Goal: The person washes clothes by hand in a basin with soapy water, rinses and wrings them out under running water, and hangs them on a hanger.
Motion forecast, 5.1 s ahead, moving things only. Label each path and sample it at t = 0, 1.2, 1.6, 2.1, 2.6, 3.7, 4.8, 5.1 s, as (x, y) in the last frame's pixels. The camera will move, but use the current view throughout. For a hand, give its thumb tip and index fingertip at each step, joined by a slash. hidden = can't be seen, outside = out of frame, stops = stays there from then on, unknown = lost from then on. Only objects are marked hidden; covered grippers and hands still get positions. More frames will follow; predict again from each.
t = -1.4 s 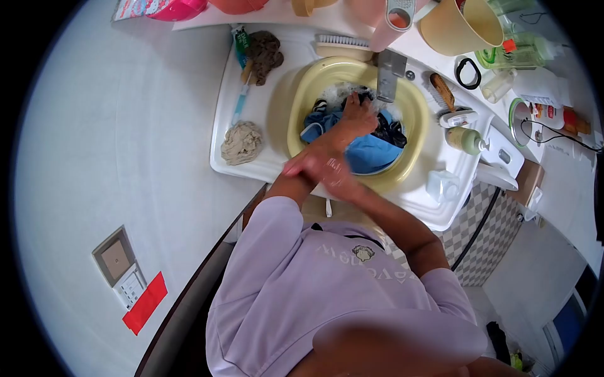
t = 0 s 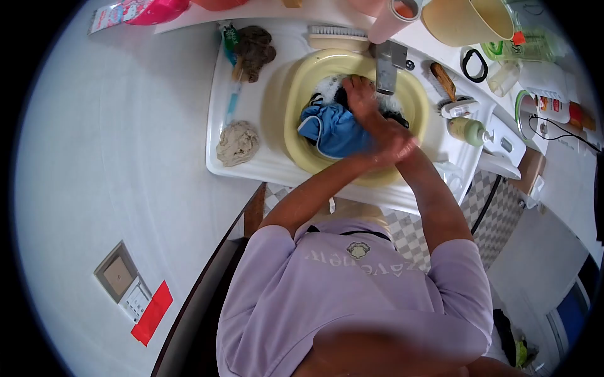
blue and black garment: (345, 127) (360, 124) (358, 122) (356, 134) (354, 132) (349, 124) (356, 123) (354, 134)
left hand: (412, 144)/(410, 142) (338, 119)/(340, 105) (339, 114)/(337, 103) (330, 108)/(326, 92) (348, 117)/(343, 105) (342, 142)/(337, 132) (341, 126)/(336, 113) (332, 154)/(330, 138)
right hand: (347, 91)/(348, 84) (354, 102)/(361, 101) (351, 95)/(358, 91) (339, 115)/(346, 112) (363, 117)/(378, 109) (361, 149)/(367, 140) (375, 110)/(385, 94) (400, 140)/(406, 129)

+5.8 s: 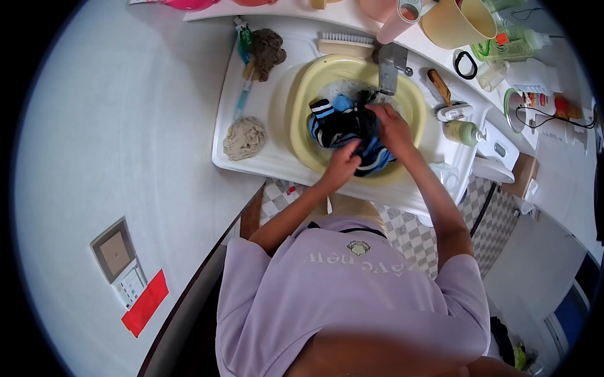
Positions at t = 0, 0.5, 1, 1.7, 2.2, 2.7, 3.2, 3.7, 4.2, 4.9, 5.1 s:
blue and black garment: (351, 132) (348, 142) (490, 211) (353, 116) (354, 111) (361, 126) (355, 140) (456, 213) (359, 133) (366, 129) (366, 127)
left hand: (358, 158)/(361, 141) (324, 169)/(335, 151) (423, 225)/(440, 200) (337, 123)/(347, 110) (339, 116)/(340, 107) (323, 130)/(331, 117) (358, 178)/(348, 139) (408, 177)/(405, 148) (355, 155)/(346, 113) (349, 138)/(349, 125) (350, 129)/(348, 110)
right hand: (378, 122)/(371, 110) (400, 125)/(397, 115) (573, 237)/(582, 225) (358, 126)/(365, 119) (367, 120)/(370, 115) (418, 133)/(422, 123) (382, 153)/(393, 144) unknown

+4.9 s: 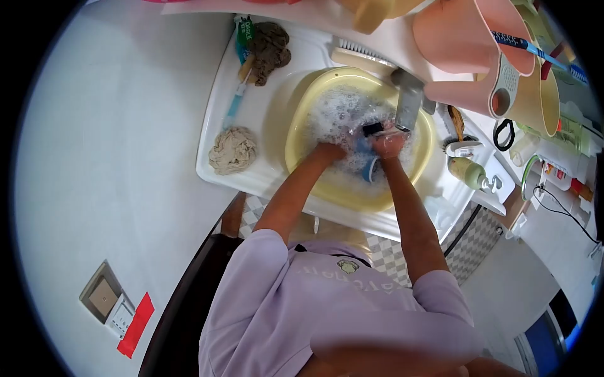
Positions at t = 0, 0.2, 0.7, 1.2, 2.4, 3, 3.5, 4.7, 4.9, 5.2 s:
blue and black garment: (366, 148) (368, 149) (385, 177) (418, 274) (346, 197) (333, 192) (299, 182) (260, 178) (239, 160) (243, 163)
left hand: (347, 154)/(348, 139) (351, 152)/(352, 129) (352, 156)/(332, 156) (372, 165)/(390, 161) (317, 217)/(332, 205) (322, 205)/(334, 199) (270, 192)/(295, 185) (252, 201)/(249, 186) (231, 192)/(212, 166) (232, 194)/(214, 170)
right hand: (369, 135)/(383, 122) (369, 134)/(382, 124) (434, 206)/(443, 188) outside (386, 155)/(371, 146) (326, 141)/(345, 115) (359, 164)/(337, 170) (276, 117)/(281, 105) (266, 117)/(267, 108) (324, 168)/(331, 152)

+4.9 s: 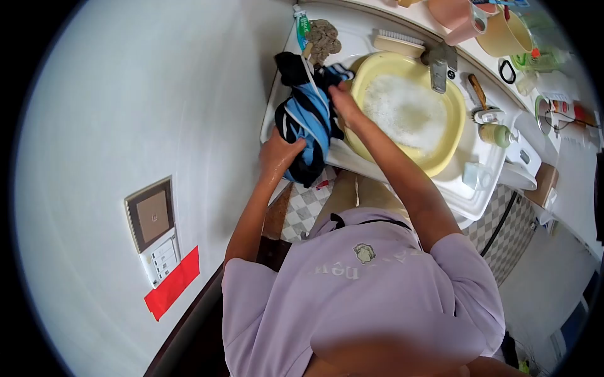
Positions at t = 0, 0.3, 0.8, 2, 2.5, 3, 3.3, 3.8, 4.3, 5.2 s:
blue and black garment: (307, 121) (310, 124) (310, 127) (310, 129) (309, 131) (309, 129) (310, 129) (310, 128) (312, 128) (298, 135)
yellow plastic basin: (404, 115) (404, 115) (407, 117) (440, 140) (442, 137) (415, 137) (410, 126) (402, 114) (413, 135) (396, 137)
right hand: (329, 86)/(327, 83) (379, 127)/(383, 115) (441, 164)/(447, 160) (478, 142)/(485, 142) (475, 146)/(483, 142) (473, 159)/(467, 153) (453, 165)/(451, 153) (432, 169)/(427, 155) (442, 197)/(438, 181) (444, 198)/(453, 178)

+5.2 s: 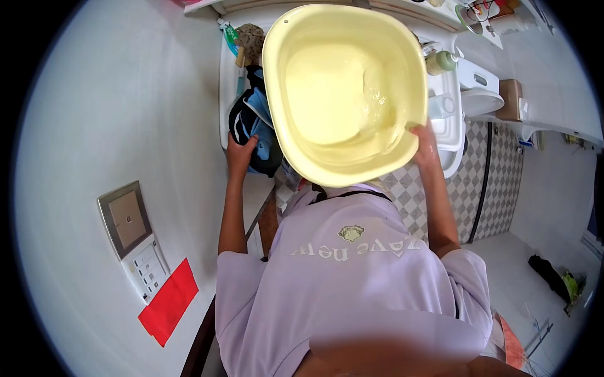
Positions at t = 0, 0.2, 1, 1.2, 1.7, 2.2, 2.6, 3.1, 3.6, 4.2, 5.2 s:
blue and black garment: (253, 125) (261, 121) (262, 119) (261, 120) (262, 119) (263, 118) (287, 99) (348, 77) (353, 69) (347, 79) (338, 83)
yellow plastic basin: (344, 95) (370, 87) (410, 93) (409, 90) (401, 80) (354, 80) (345, 81) (340, 83) (344, 79) stops
left hand: (255, 136)/(243, 127) (255, 136)/(242, 125) (254, 137)/(239, 126) (254, 137)/(238, 126) (255, 137)/(237, 127) (249, 135)/(248, 127) (261, 104)/(271, 100) (340, 83)/(325, 77) (355, 94)/(348, 75) (355, 75)/(348, 65) (359, 41)/(371, 47)
right hand: (412, 129)/(412, 109) (438, 124)/(442, 111) (458, 71)/(465, 63) (438, 47)/(439, 38) (449, 56)/(456, 47) (405, 96)/(409, 93) (398, 103)/(404, 103) (394, 105)/(402, 107) (372, 64)/(366, 69) (351, 44)/(347, 54) (350, 65)/(348, 69)

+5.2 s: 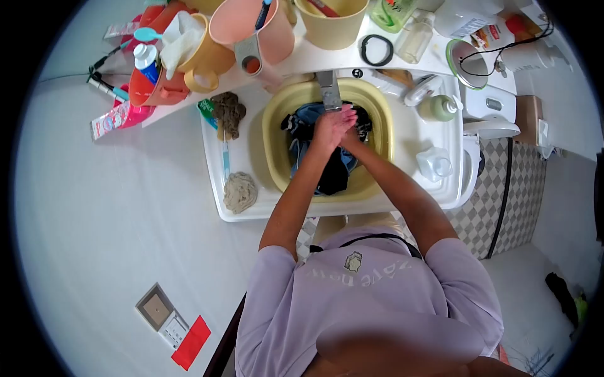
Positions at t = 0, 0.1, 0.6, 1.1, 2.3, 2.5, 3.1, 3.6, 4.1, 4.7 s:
blue and black garment: (321, 146) (317, 146) (321, 145) (322, 146) (338, 148) (341, 151) (340, 153) (341, 151) (337, 147) (333, 145)
left hand: (332, 104)/(347, 108) (347, 110)/(362, 116) (379, 151)/(385, 154) (334, 171)/(323, 149) stops
right hand: (332, 124)/(331, 127) (330, 128)/(332, 128) (331, 122)/(334, 124) (341, 150)/(337, 136) (355, 179)/(356, 172) stops

